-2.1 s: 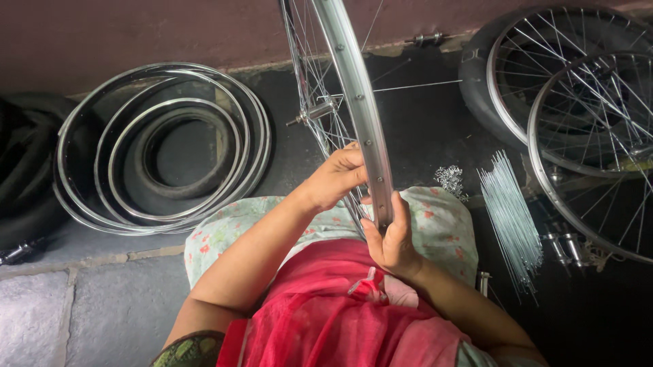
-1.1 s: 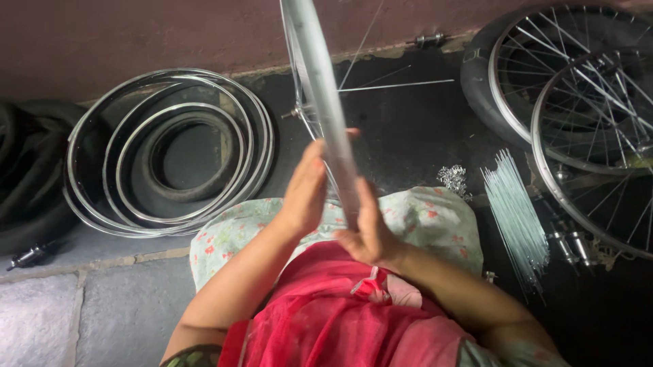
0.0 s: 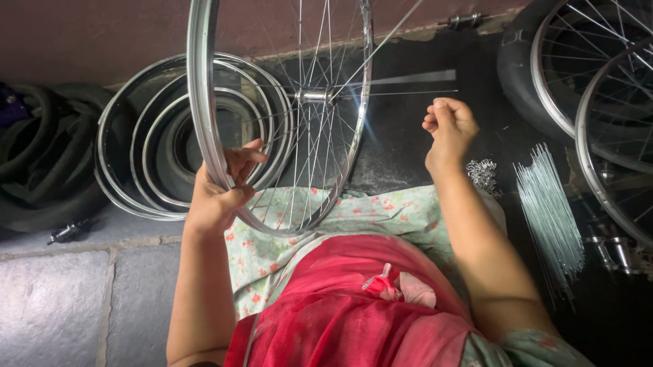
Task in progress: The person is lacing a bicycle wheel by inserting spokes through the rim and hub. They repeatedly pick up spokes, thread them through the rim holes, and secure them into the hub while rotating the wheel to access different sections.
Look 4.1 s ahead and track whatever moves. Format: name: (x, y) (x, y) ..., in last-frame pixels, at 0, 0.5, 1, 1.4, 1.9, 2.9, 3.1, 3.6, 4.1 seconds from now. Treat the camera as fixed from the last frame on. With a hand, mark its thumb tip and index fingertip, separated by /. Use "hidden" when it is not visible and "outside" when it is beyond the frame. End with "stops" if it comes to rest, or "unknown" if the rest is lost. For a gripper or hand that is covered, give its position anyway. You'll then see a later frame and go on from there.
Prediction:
partly laced silver bicycle wheel: (301, 97) (315, 100) (331, 96) (330, 95) (335, 95) (335, 96) (339, 88) (346, 83) (340, 86)
left hand: (249, 194)/(240, 160) (264, 202)/(256, 176) (264, 186)/(257, 163) (269, 183)/(262, 158) (273, 186)/(271, 160) (284, 185)/(280, 160) (282, 159)/(294, 110) (292, 141)/(309, 91) (297, 169)/(308, 126)
right hand: (436, 103)/(434, 102) (379, 127)/(385, 108) (408, 138)/(407, 136) (372, 181)/(370, 168) (401, 111)/(401, 102) (355, 144)/(360, 137) (346, 155)/(342, 138) (350, 110)/(338, 96) (333, 94)/(317, 68)

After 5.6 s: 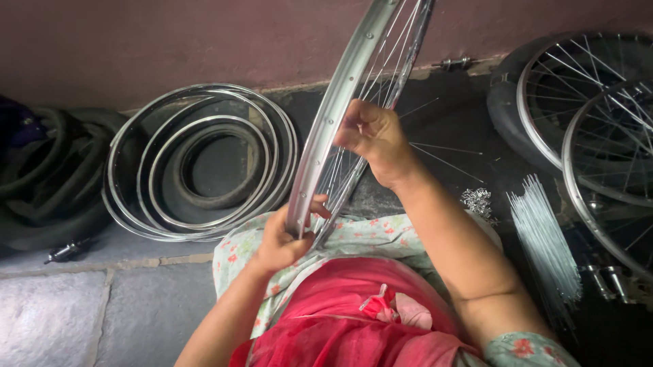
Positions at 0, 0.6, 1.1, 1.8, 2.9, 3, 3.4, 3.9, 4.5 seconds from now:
partly laced silver bicycle wheel: (357, 117) (339, 124) (323, 128) (323, 119) (314, 118) stops
left hand: (304, 241)/(316, 210) (316, 177)/(295, 128) (275, 227)/(275, 181) (258, 216)/(255, 158) (255, 221)/(256, 169) (253, 223)/(252, 170) (245, 215)/(247, 162) (230, 216)/(226, 164) (234, 220)/(235, 170)
right hand: (339, 137)/(348, 135) (322, 140)/(321, 134) (345, 179)/(342, 169) (479, 223)/(484, 218) (455, 214)/(449, 220) (457, 211)/(459, 213) (441, 231)/(441, 210) (435, 217)/(432, 202) (425, 248)/(413, 234)

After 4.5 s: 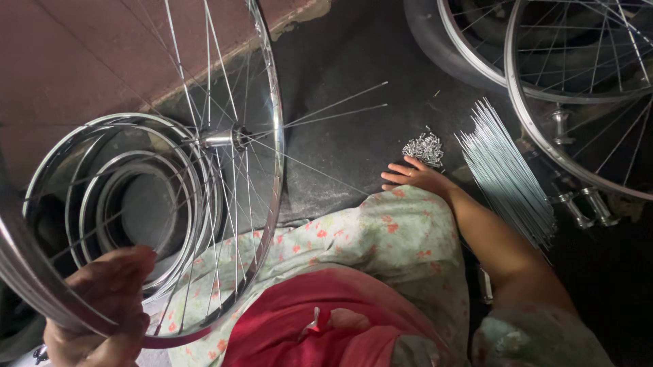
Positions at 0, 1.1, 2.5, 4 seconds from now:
partly laced silver bicycle wheel: (190, 143) (193, 141) (194, 129) (249, 143)
left hand: (140, 312)/(109, 265) (155, 309)/(121, 252) (198, 254)/(171, 181) (314, 197)/(322, 197)
right hand: (400, 198)/(385, 186) (398, 169)/(393, 161) (433, 148)/(430, 149) (361, 280)/(357, 278)

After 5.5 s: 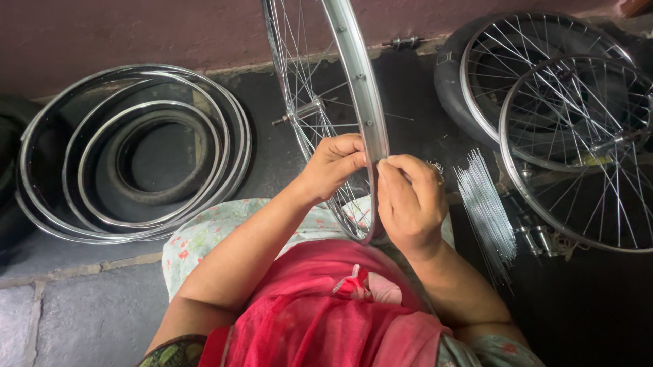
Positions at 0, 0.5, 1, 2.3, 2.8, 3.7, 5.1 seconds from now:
left hand: (369, 158)/(375, 161) (369, 165)/(373, 158) (362, 163)/(372, 153) (367, 160)/(376, 167) (361, 167)/(375, 150) (340, 98)/(341, 87) (344, 99)/(347, 92)
right hand: (384, 166)/(383, 161) (387, 175)/(382, 163) (400, 193)/(414, 173) (361, 224)/(389, 195) (359, 222)/(386, 191) (359, 221)/(383, 192) (358, 215)/(380, 186)

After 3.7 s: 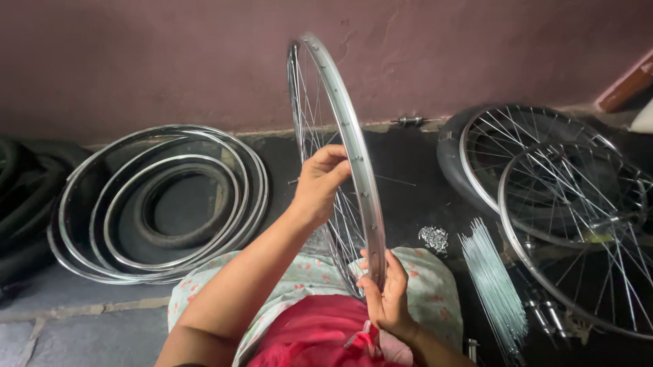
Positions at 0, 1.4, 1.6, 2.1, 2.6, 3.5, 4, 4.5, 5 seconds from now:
partly laced silver bicycle wheel: (333, 171) (336, 175) (335, 175) (309, 165) (291, 158) (309, 147) (324, 144) stops
left hand: (353, 164)/(354, 155) (356, 165)/(359, 159) (356, 165)/(364, 163) (334, 199)/(296, 148) (231, 186)/(238, 137) (243, 119)/(254, 94) (262, 122)/(278, 98) (263, 117)/(283, 94) (272, 114)/(291, 90)
right hand: (365, 281)/(389, 252) (363, 275)/(386, 247) (361, 280)/(385, 250) (309, 287)/(326, 242) (322, 299)/(310, 281) (320, 211)/(314, 193) (348, 157)/(336, 142) (326, 199)/(325, 180) (321, 202)/(312, 186)

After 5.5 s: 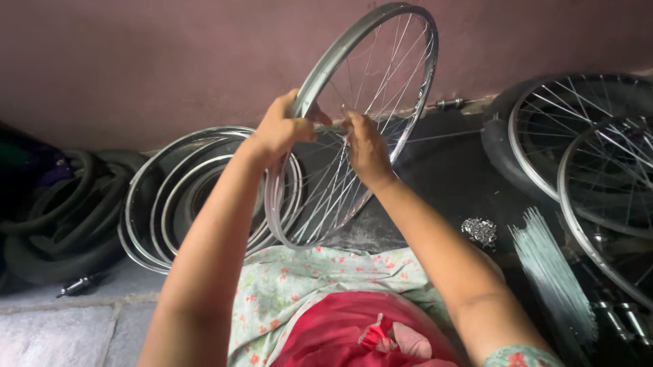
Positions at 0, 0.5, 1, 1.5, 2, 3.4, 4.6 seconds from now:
partly laced silver bicycle wheel: (350, 128) (344, 137) (356, 145) (347, 148) (348, 152) (343, 160) (329, 166)
left hand: (309, 128)/(317, 107) (307, 152)/(312, 125) (317, 180)/(326, 144) (308, 186)/(308, 148) (302, 201)/(309, 157) (329, 192)/(328, 159) (296, 250)/(300, 226)
right hand: (351, 131)/(343, 111) (343, 140)/(326, 121) (342, 135)/(355, 147) (338, 151)/(330, 145) (341, 126)/(324, 136) (329, 163)/(321, 164) (472, 241)/(486, 240)

